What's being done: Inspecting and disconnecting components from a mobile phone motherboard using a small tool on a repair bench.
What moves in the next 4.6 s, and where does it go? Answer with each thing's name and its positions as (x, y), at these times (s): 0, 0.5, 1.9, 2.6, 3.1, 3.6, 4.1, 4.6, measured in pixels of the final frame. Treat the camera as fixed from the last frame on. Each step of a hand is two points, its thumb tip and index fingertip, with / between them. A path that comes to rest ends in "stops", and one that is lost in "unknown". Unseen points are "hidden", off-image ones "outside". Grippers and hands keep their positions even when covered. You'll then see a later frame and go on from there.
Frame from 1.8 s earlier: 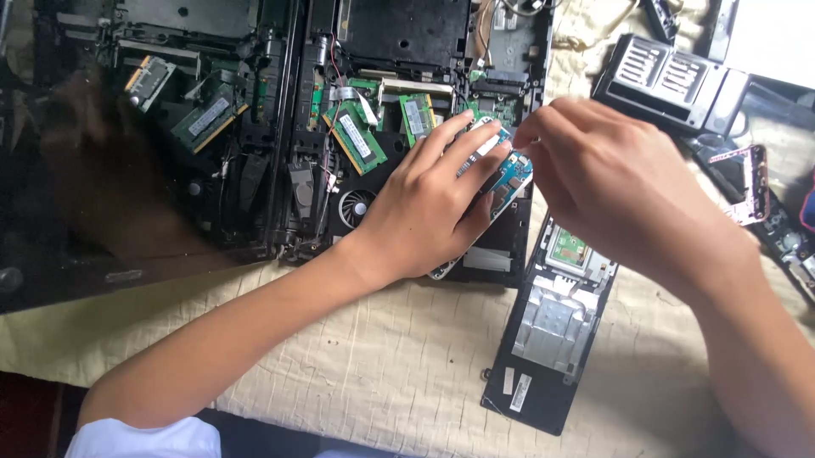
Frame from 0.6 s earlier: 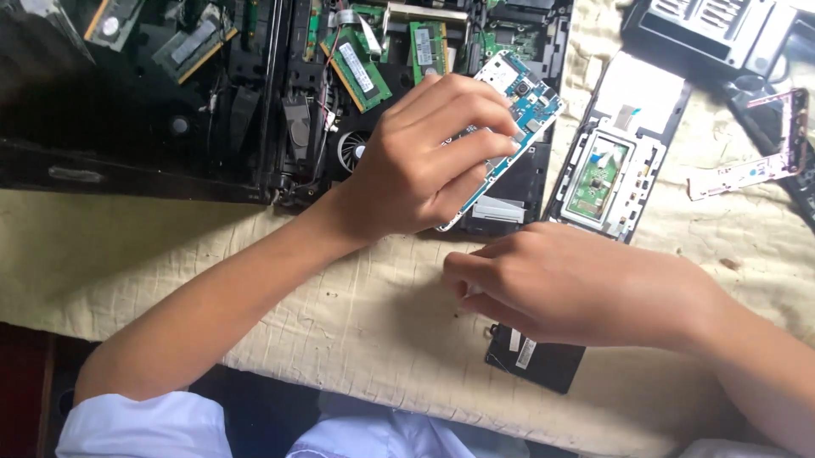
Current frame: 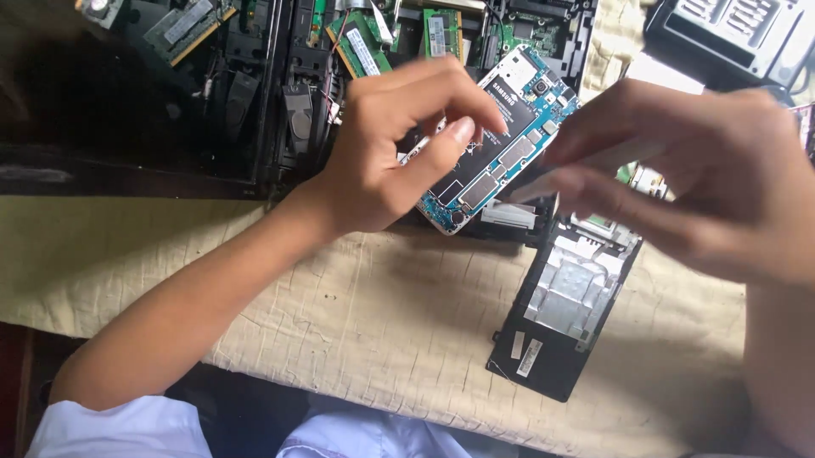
slim silver precision screwdriver: (586, 167) (607, 135) (603, 115) (609, 124) (612, 127) (603, 135) (560, 203) hidden
left hand: (466, 124)/(491, 139) (514, 176)/(507, 169) (504, 146)/(518, 131) (506, 154)/(515, 142) (505, 158)/(513, 146) (502, 167)/(511, 149) (454, 146)/(454, 5) (429, 145)/(429, 84)
right hand: (550, 184)/(551, 164) (566, 145)/(572, 137) (578, 122)/(570, 113) (571, 131)/(562, 124) (574, 133)/(561, 126) (565, 143)/(557, 134) (509, 217)/(502, 211) (422, 212)/(443, 210)

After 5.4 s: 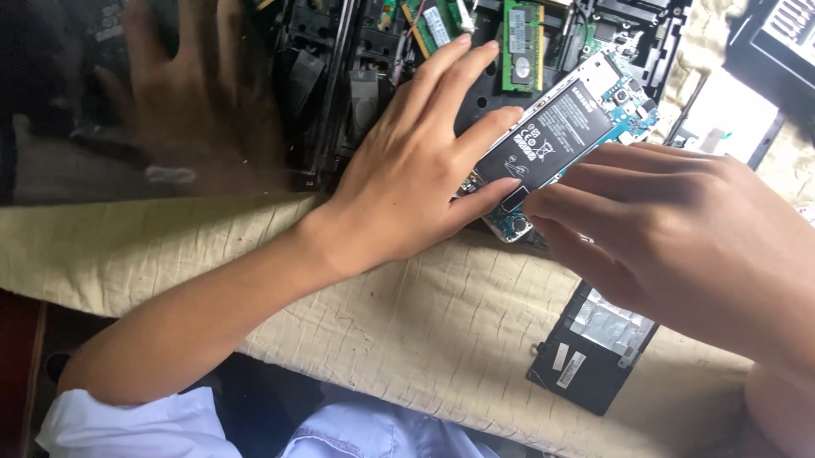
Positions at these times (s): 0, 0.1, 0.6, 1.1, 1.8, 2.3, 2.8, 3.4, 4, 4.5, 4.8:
left hand: (519, 176)/(512, 113) (517, 177)/(512, 112) (516, 177)/(509, 114) (514, 178)/(510, 114) (531, 224)/(529, 127) (534, 207)/(522, 123) (535, 220)/(524, 121) (528, 219)/(525, 115) (509, 188)/(532, 141) stops
right hand: (533, 221)/(561, 233) (531, 222)/(554, 232) (533, 224)/(540, 226) (534, 221)/(547, 228) (538, 219)/(548, 225) (538, 224)/(547, 227) (539, 223)/(544, 224) (531, 236)/(530, 232) (555, 212)/(584, 200) (545, 214)/(570, 208) (546, 213)/(567, 205)

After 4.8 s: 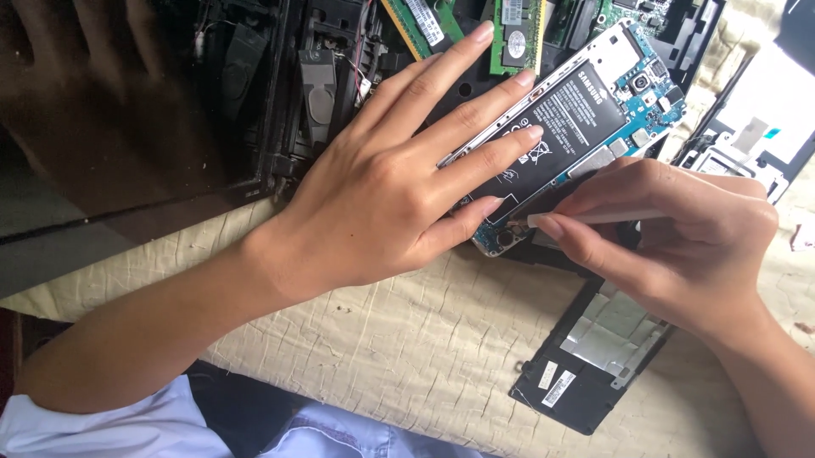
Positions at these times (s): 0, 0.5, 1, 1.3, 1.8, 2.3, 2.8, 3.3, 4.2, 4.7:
opened Samsung phone with blue motherboard: (562, 136) (562, 138) (565, 140) (564, 143) (562, 153) (574, 148) (575, 148) (571, 144) (575, 157) (570, 158)
slim silver precision screwdriver: (593, 218) (592, 220) (599, 216) (601, 216) (622, 216) (638, 200) (622, 210) (607, 214) hidden hidden
left hand: (501, 191)/(528, 140) (502, 191)/(528, 141) (515, 214)/(509, 205) (494, 270)/(500, 212) (515, 301)/(512, 233) (505, 247)/(507, 227) (502, 254)/(493, 220) (501, 255)/(498, 217) (526, 259)/(494, 222) (517, 282)/(497, 222)
right hand: (542, 223)/(568, 215) (535, 226)/(563, 222) (538, 218)/(566, 217) (538, 221)/(565, 216) (558, 235)/(576, 221) (586, 204)/(614, 205) (560, 220)/(586, 213) (544, 220)/(576, 220) (532, 245)/(575, 276) (489, 284)/(529, 278)

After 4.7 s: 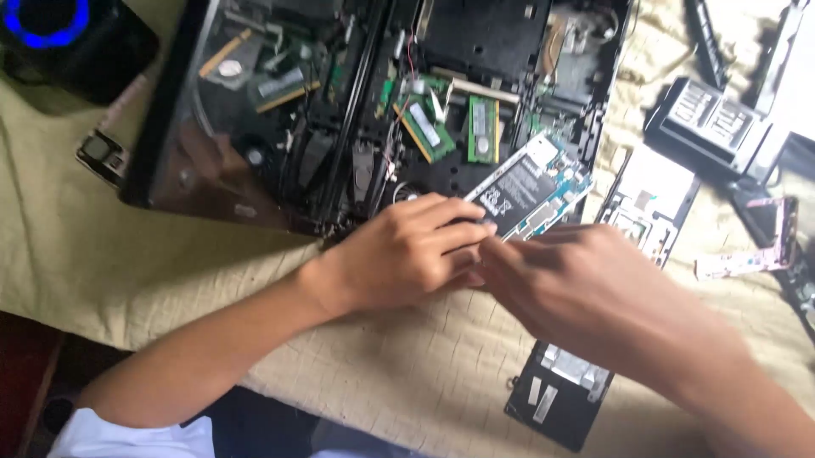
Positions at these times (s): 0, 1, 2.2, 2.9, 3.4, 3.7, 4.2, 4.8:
opened Samsung phone with blue motherboard: (516, 204) (549, 200) (524, 201) stops
left hand: (493, 278)/(479, 247) (499, 275)/(484, 245) (487, 284)/(482, 245) (472, 275)/(481, 251) (471, 275)/(480, 246) (476, 273)/(483, 243) (474, 271)/(485, 250) (481, 274)/(479, 252)
right hand: (476, 288)/(503, 283) (489, 291)/(498, 258) (490, 265)/(494, 257) (486, 272)/(463, 225) (494, 266)/(464, 223) (501, 282)/(482, 250) (492, 268)/(477, 211) (498, 267)/(509, 268)

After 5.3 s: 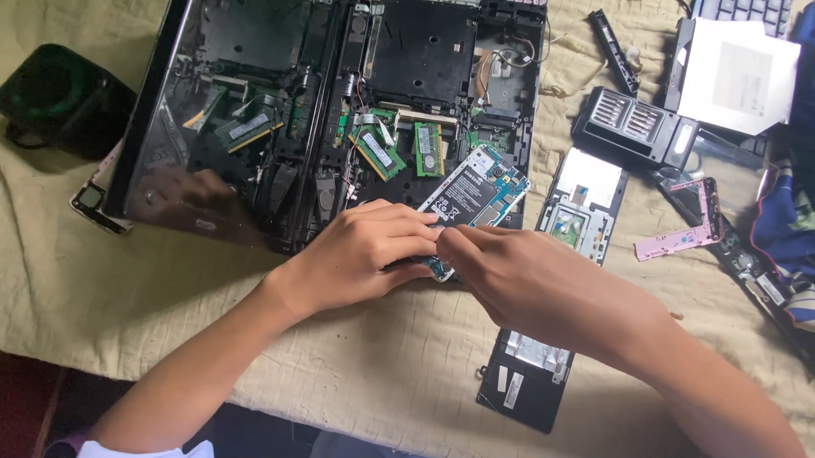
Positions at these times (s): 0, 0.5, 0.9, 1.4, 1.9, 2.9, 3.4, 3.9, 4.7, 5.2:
opened Samsung phone with blue motherboard: (467, 207) (466, 210) (468, 208) (468, 209) (474, 210) (488, 207) (478, 209) stops
left hand: (434, 271)/(439, 250) (435, 276)/(435, 251) (432, 267)/(433, 249) (439, 273)/(438, 256) (439, 277)/(449, 245) (459, 260)/(459, 249) (454, 259)/(462, 252) (459, 272)/(463, 250) (447, 260)/(446, 254) (459, 272)/(462, 252)
right hand: (475, 269)/(470, 277) (480, 269)/(462, 270) (466, 270)/(458, 268) (473, 263)/(473, 273) (454, 275)/(437, 257) (442, 267)/(461, 261) (500, 263)/(501, 272) (460, 274)/(489, 274) (441, 266)/(478, 249) (463, 268)/(481, 269)

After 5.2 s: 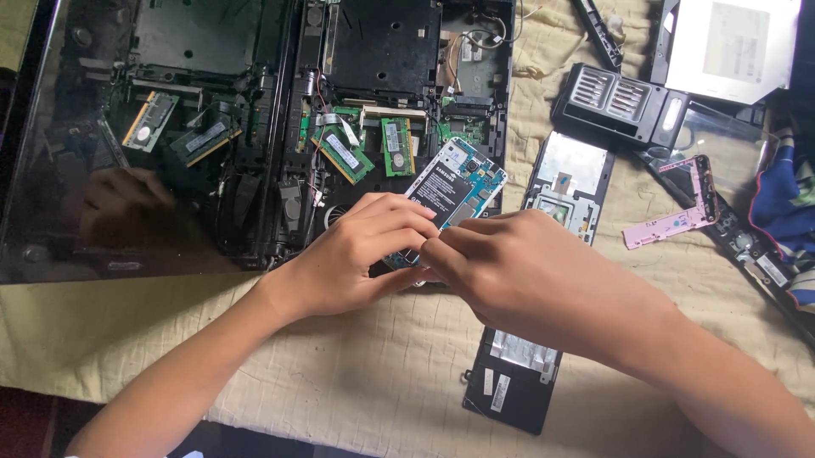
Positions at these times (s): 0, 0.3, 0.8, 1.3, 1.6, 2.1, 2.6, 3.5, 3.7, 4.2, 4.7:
left hand: (429, 276)/(433, 253) (429, 275)/(430, 257) (422, 258)/(420, 258) (423, 268)/(426, 258) (427, 273)/(430, 251) (420, 262)/(425, 254) stops
right hand: (431, 273)/(449, 273) (420, 271)/(458, 268) (428, 275)/(448, 280) (430, 276)/(455, 276) (418, 271)/(438, 266) (404, 272)/(446, 262) (412, 270)/(452, 263) (416, 279)/(451, 284) (432, 269)/(450, 282) (437, 272)/(438, 273) (439, 274)/(436, 274)

